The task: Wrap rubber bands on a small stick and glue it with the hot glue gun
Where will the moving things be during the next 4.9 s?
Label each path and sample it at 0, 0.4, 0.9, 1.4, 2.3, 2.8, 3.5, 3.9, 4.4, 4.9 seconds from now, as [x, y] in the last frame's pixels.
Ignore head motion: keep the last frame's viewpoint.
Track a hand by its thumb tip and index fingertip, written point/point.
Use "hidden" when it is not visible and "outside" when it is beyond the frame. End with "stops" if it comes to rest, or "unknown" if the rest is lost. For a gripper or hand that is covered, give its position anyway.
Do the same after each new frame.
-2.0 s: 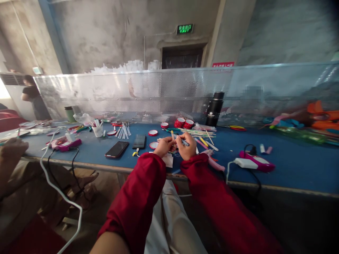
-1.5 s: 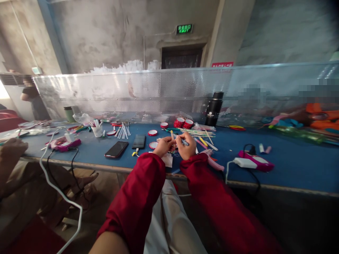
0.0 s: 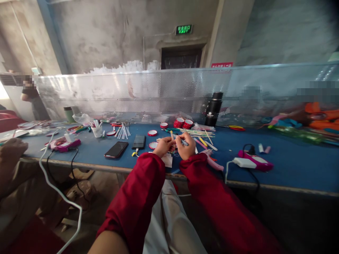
right hand: [178, 136]/[178, 140] [179, 136]/[179, 140] [178, 137]/[179, 140] [175, 138]/[177, 141] [178, 135]/[177, 132] [178, 134]/[178, 134] [177, 133]/[178, 136] [182, 134]/[182, 132] [179, 134]/[176, 134] [177, 136]/[179, 139]

